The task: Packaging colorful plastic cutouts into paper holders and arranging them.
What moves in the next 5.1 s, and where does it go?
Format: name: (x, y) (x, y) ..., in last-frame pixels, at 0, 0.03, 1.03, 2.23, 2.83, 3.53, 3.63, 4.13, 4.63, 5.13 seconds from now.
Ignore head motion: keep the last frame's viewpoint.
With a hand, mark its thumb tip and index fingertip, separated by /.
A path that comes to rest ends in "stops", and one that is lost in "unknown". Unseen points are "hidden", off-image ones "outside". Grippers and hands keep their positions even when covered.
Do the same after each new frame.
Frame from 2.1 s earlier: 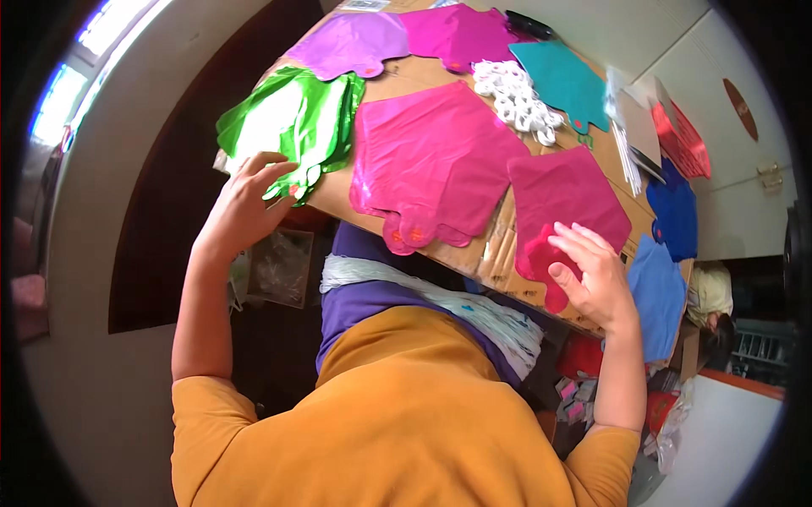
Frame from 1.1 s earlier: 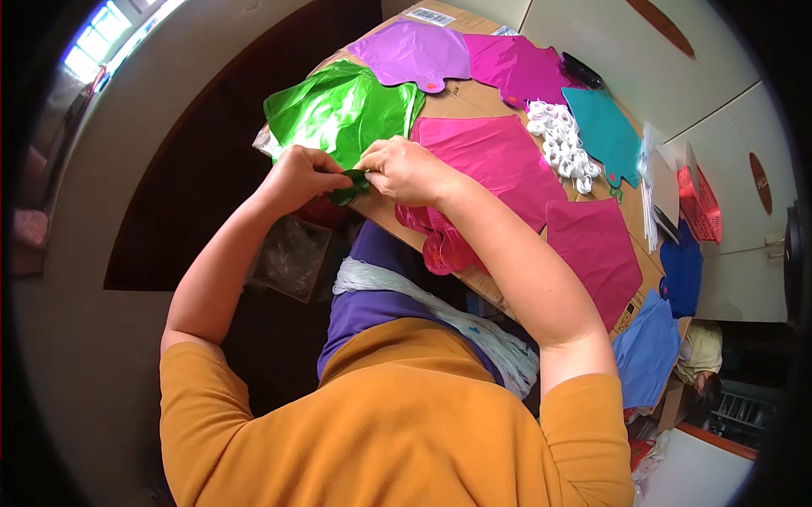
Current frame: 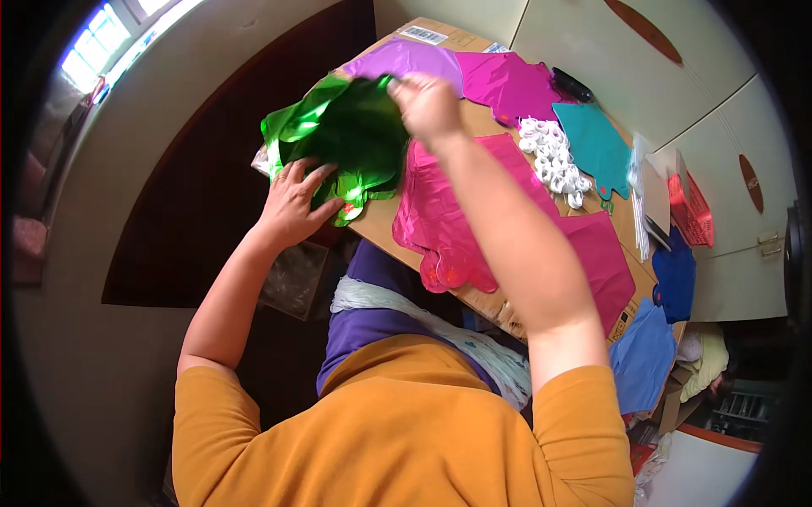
green foil star balloon: (355, 124) (362, 113) (418, 54) (414, 59) (472, 27) outside outside (517, 59) (520, 66) (523, 67)
light purple foil star balloon: (406, 61) (406, 61) (406, 61) (382, 42) (462, 20) (573, 15) (555, 16) (526, 56) (531, 69) (546, 69)
magenta foil star balloon: (510, 84) (510, 84) (510, 84) (510, 84) (510, 84) (510, 84) (510, 84) (510, 84) (510, 113) (510, 106)
left hand: (338, 202)/(332, 165) (339, 201)/(333, 164) (414, 120)/(424, 114) (428, 92)/(433, 89) (423, 106)/(408, 83) (429, 97)/(423, 62) (460, 100)/(475, 77) (494, 117)/(498, 114) (497, 106)/(495, 101) (501, 92)/(500, 81)
right hand: (387, 85)/(388, 91) (400, 67)/(402, 72) (424, 90)/(416, 85) (423, 90)/(423, 88) outside outside (556, 12)/(552, 6) (522, 78)/(524, 82) (514, 89)/(515, 91) (505, 111)/(505, 89)

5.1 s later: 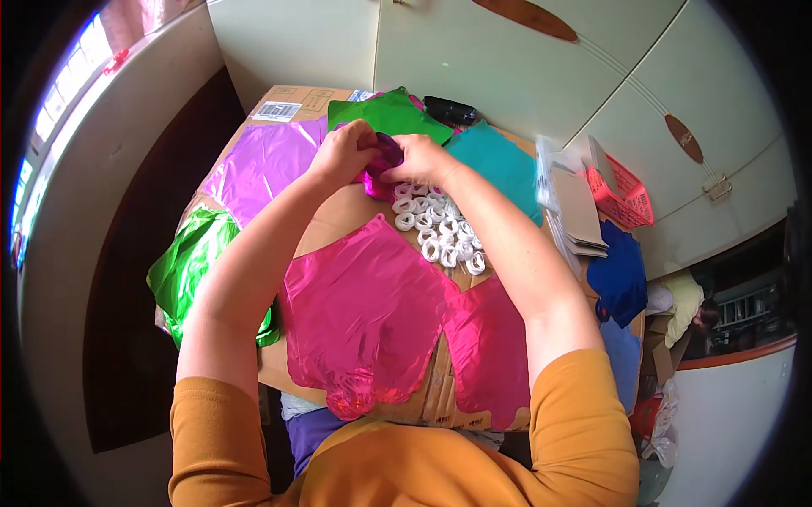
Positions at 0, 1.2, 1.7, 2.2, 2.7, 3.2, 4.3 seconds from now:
green foil star balloon: (388, 115) hidden hidden (513, 116) (495, 147) (497, 156) hidden
magenta foil star balloon: (382, 171) (429, 74) (538, 66) (530, 113) (514, 182) (516, 187) hidden
teal foil star balloon: (500, 167) (500, 167) (500, 167) (500, 167) (500, 167) (522, 214) (520, 149)
left hand: (371, 153)/(368, 140) (380, 185)/(363, 142) (384, 182)/(369, 131) (444, 188)/(450, 170) (484, 233)/(497, 229) (494, 220)/(495, 214) (491, 215)/(493, 184)
right hand: (379, 178)/(376, 148) (478, 50)/(484, 62) (608, 49)/(609, 60) (543, 167)/(534, 152) (524, 189)/(522, 184) (519, 192)/(515, 187) (545, 153)/(545, 156)

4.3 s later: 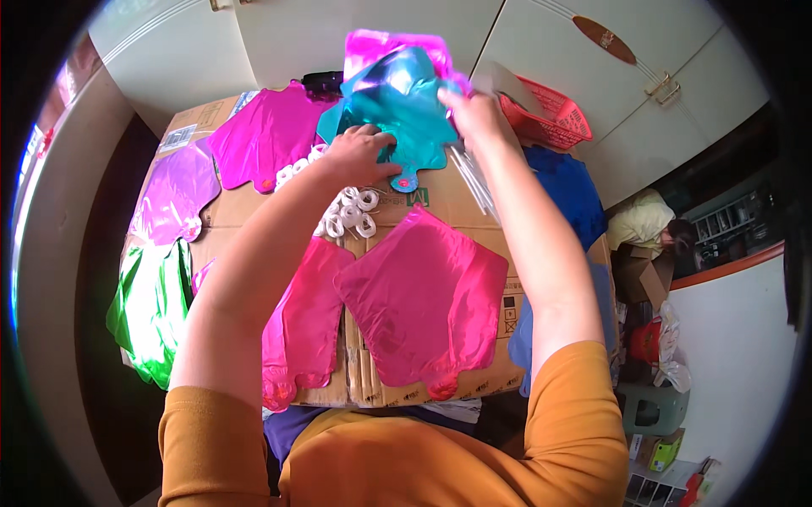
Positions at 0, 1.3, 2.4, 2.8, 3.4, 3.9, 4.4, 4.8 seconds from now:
green foil star balloon: hidden (581, 178) (581, 189) (581, 186) hidden hidden (593, 283) (583, 303)
light purple foil star balloon: hidden (558, 185) (561, 188) (558, 185) hidden hidden (567, 292) (549, 306)
dark blue foil star balloon: (567, 193) (567, 193) (567, 229) (575, 224) (581, 189) (687, 221) hidden hidden
light blue foil star balloon: (558, 323) (558, 323) (558, 323) (558, 323) (558, 323) (558, 323) (558, 323) (549, 347)
left hand: (395, 172)/(393, 141) (533, 247)/(546, 236) (544, 224)/(543, 217) (555, 219)/(557, 212) (543, 233)/(537, 209) (544, 227)/(535, 205) (522, 366)/(543, 365) (532, 358)/(540, 358)
right hand: (438, 92)/(442, 95) (586, 211)/(591, 205) (572, 222)/(573, 216) (564, 228)/(569, 207) (613, 192)/(615, 200) (700, 203)/(702, 208) (591, 337)/(598, 326) (568, 353)/(574, 342)

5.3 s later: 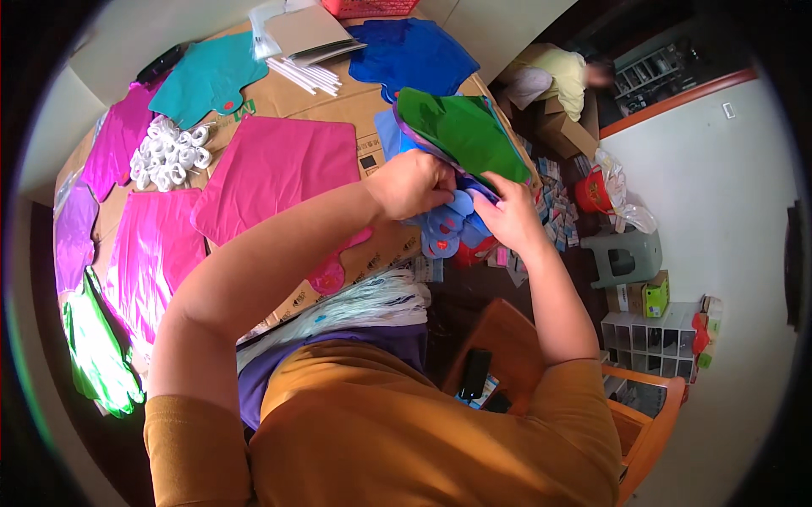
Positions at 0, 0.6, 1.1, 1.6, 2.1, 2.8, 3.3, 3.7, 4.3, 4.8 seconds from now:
green foil star balloon: (462, 132) (456, 119) (406, 126) (328, 143) (220, 183) (274, 201) (266, 236) (270, 261) (304, 269) (312, 263)
light purple foil star balloon: hidden hidden hidden hidden (216, 261) (295, 275) (266, 304) (257, 342) hidden hidden
light blue foil star balloon: (450, 209) (467, 187) (558, 132) (542, 62) hidden hidden hidden hidden hidden hidden
pink foil star balloon: (282, 188) (282, 188) (282, 188) (282, 188) (282, 188) (291, 294) (301, 350) hidden hidden hidden
left hand: (443, 198)/(446, 192) (435, 207)/(436, 194) (442, 208)/(434, 162) (447, 224)/(441, 178) (303, 371)/(306, 360) (315, 323)/(331, 313) (276, 330)/(325, 304) (302, 322)/(333, 306) (333, 352)/(346, 329) (344, 348)/(347, 346)
right hand: (469, 193)/(473, 170) (477, 182)/(481, 167) (610, 136)/(607, 135) (553, 41)/(547, 36) (312, 216)/(286, 203) (333, 249)/(321, 237) (321, 291)/(321, 280) (334, 360)/(310, 310) (385, 232)/(367, 214) (365, 179)/(362, 154)

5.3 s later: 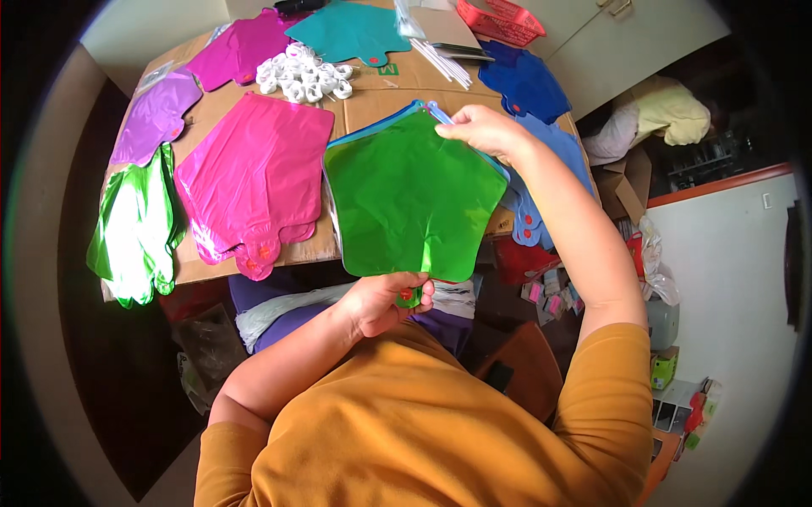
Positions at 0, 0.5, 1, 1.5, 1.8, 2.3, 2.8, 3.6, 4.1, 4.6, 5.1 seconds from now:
left hand: (424, 274)/(430, 274) (440, 276)/(449, 281) (436, 263)/(440, 265) (443, 265)/(445, 270) (449, 265)/(454, 269) (441, 259)/(448, 262) (441, 259)/(446, 263) (438, 257)/(445, 260) (438, 259)/(439, 267) (443, 260)/(447, 266) (439, 255)/(444, 263)
right hand: (435, 127)/(450, 138) (424, 105)/(439, 111) (429, 117)/(426, 101) (416, 108)/(428, 115) (418, 104)/(425, 104) (429, 111)/(419, 108) (431, 109)/(412, 108) (424, 105)/(411, 108) (415, 100)/(409, 105) (417, 100)/(419, 111) (413, 113)/(404, 107)

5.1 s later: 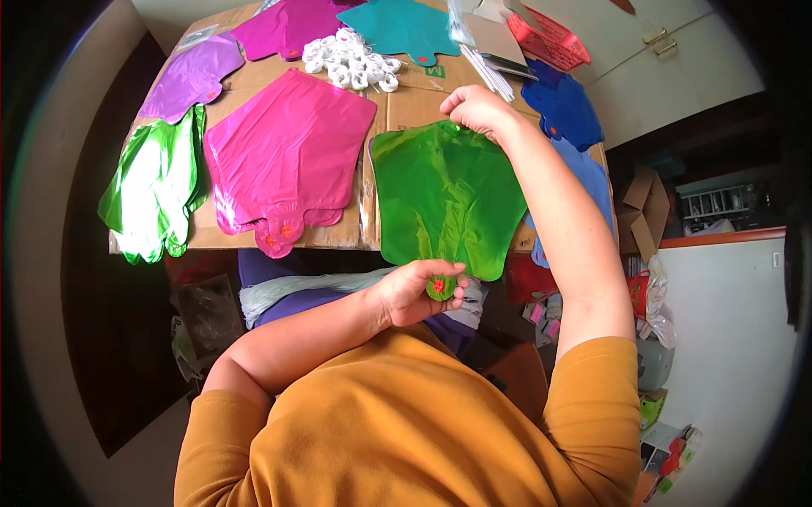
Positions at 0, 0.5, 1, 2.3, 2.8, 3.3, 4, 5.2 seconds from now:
green foil star balloon: (447, 200) (448, 196) (450, 192) (447, 187) (451, 185) (457, 174) (461, 174) (468, 181)
pink foil star balloon: hidden hidden hidden hidden hidden (378, 157) (385, 160) (425, 193)
left hand: (457, 263)/(461, 271) (457, 256)/(456, 266) (455, 256)/(457, 266) (457, 256)/(460, 265) (456, 256)/(454, 265) (459, 257)/(453, 259) stops
right hand: (450, 119)/(442, 111) (456, 110)/(440, 106) (483, 134)/(495, 125) (394, 204)/(376, 205) (412, 202)/(403, 199) (409, 250)/(406, 244) (410, 261)/(407, 256) (441, 196)/(438, 187)

